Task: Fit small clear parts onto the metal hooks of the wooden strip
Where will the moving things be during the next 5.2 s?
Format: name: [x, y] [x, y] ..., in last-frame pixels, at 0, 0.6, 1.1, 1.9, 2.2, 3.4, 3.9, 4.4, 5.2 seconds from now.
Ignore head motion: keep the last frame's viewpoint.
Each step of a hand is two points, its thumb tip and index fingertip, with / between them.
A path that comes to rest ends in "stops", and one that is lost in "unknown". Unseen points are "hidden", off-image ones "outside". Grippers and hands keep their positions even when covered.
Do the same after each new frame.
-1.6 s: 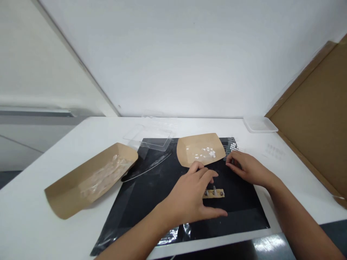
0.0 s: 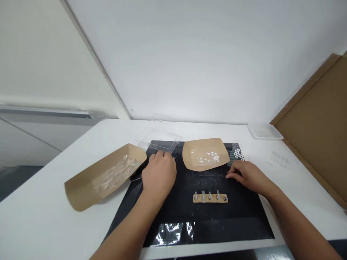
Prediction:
black nail file: [138, 178] [137, 181] [170, 156] [201, 155] [207, 159] [208, 157] [203, 154] stops
clear nail tip: hidden hidden hidden hidden hidden [212, 157] [206, 156] [206, 149] [206, 149]
left hand: [170, 158]/[168, 162] [168, 164]/[165, 168] [165, 161]/[162, 163] [197, 160]/[199, 156] [200, 163]/[206, 155] [208, 167]/[209, 161] [202, 164]/[207, 162] [202, 164]/[206, 166] [201, 162]/[203, 172]
right hand: [227, 174]/[231, 176] [226, 172]/[233, 174] [227, 176]/[232, 178] [229, 168]/[231, 170] [227, 168]/[228, 171] [213, 157]/[217, 162] [206, 154]/[210, 159] [207, 149]/[211, 157] [205, 150]/[210, 157]

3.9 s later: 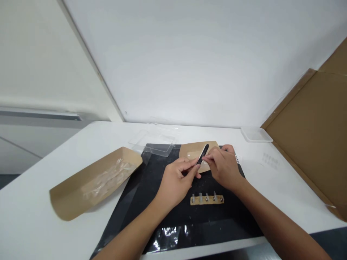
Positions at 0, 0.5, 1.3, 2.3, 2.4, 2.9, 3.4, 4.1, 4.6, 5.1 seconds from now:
black nail file: [202, 156] [202, 155] [201, 154] [204, 154] [201, 154] [179, 148] [174, 164] hidden hidden hidden
clear nail tip: [203, 158] [204, 152] [204, 151] [202, 158] [201, 155] [203, 161] [199, 166] [201, 169] [206, 171] [210, 173]
left hand: [200, 166]/[205, 164] [200, 166]/[204, 168] [199, 164]/[201, 174] [198, 163]/[201, 170] [197, 163]/[201, 169] [175, 155]/[176, 149] [171, 171]/[166, 170] [199, 167]/[204, 167] [206, 170]/[208, 166] [211, 174]/[208, 169]
right hand: [204, 156]/[208, 161] [205, 152]/[209, 159] [203, 153]/[208, 159] [203, 156]/[207, 163] [203, 155]/[207, 162] [204, 160]/[209, 166] [201, 163]/[207, 169] [203, 168]/[209, 171] [208, 170]/[217, 175] [205, 179]/[212, 172]

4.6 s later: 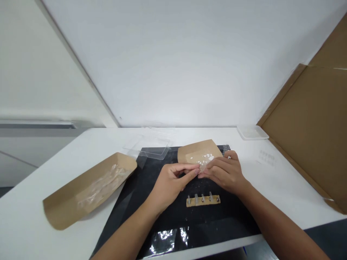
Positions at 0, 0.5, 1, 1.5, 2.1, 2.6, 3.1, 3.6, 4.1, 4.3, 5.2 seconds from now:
wooden strip with metal hooks: [203, 201] [203, 201] [203, 201] [203, 201] [203, 201] [209, 201] hidden hidden hidden hidden [216, 201]
clear nail tip: [200, 172] [204, 174] [207, 178] [222, 195] [220, 197] [220, 198] [220, 199] [220, 200] hidden hidden [222, 219]
left hand: [199, 171]/[201, 167] [204, 175]/[202, 170] [206, 176]/[201, 172] [208, 181]/[212, 181] [213, 189]/[214, 187] [216, 200]/[217, 199] [217, 202]/[222, 200] [219, 200]/[220, 199] [220, 203]/[220, 204] [221, 201]/[220, 206] [219, 195]/[220, 196]
right hand: [202, 171]/[211, 176] [198, 180]/[207, 172] [204, 191]/[206, 177] [220, 212]/[222, 194] [217, 212]/[219, 194] [217, 211]/[219, 197] [217, 212]/[220, 197] [221, 216]/[222, 192] [219, 214]/[219, 186] [219, 213]/[219, 186] [218, 209]/[219, 197]

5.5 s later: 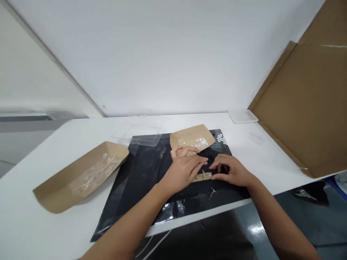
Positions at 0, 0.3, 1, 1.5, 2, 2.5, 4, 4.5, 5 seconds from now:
wooden strip with metal hooks: [200, 177] [200, 177] [200, 177] [200, 177] [200, 176] [203, 175] hidden hidden outside
clear nail tip: [213, 191] [213, 191] [214, 191] [212, 173] [211, 173] [211, 172] hidden hidden hidden
small metal hook stand: [211, 195] [211, 195] [213, 194] [211, 176] [210, 176] [211, 175] hidden hidden hidden
left hand: [203, 162]/[207, 162] [199, 158]/[205, 150] [198, 159]/[202, 151] [198, 161]/[202, 156] [208, 181]/[207, 168] [204, 178]/[206, 169] [199, 159]/[202, 159] [191, 153]/[205, 142] [202, 163]/[194, 135]
right hand: [212, 180]/[211, 171] [213, 197]/[216, 186] [211, 195]/[216, 190] [208, 177]/[214, 174] [209, 176]/[211, 174] [211, 173]/[211, 174] unknown

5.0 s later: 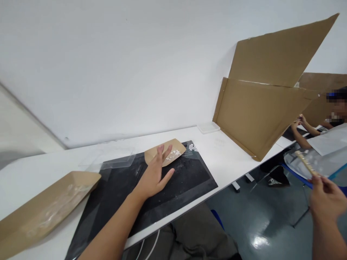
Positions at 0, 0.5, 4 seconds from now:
wooden strip with metal hooks: [306, 164] [262, 158] hidden
left hand: [172, 168]/[160, 146] [174, 173]/[160, 148] [180, 177]/[184, 176]
right hand: [305, 171]/[308, 171] [269, 165]/[272, 165] [240, 137]/[241, 123]

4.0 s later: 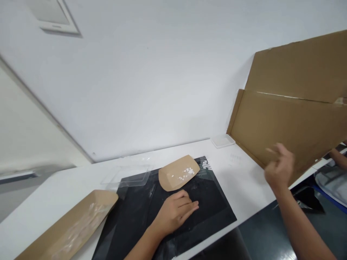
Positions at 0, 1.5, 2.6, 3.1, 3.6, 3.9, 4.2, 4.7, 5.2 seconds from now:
left hand: [197, 207]/[201, 207] [180, 201]/[194, 182] [178, 189]/[181, 186] [179, 189]/[180, 186] [181, 193]/[176, 193] [180, 190]/[168, 195] [181, 192]/[169, 198] [180, 196]/[166, 199] [179, 195]/[166, 199]
right hand: [263, 158]/[264, 143] [252, 229]/[243, 215] [184, 185]/[185, 185] [183, 188]/[183, 186] [183, 190]/[184, 191] [182, 192]/[185, 192] [181, 194]/[185, 197] [183, 198]/[186, 201] [185, 194]/[188, 198]

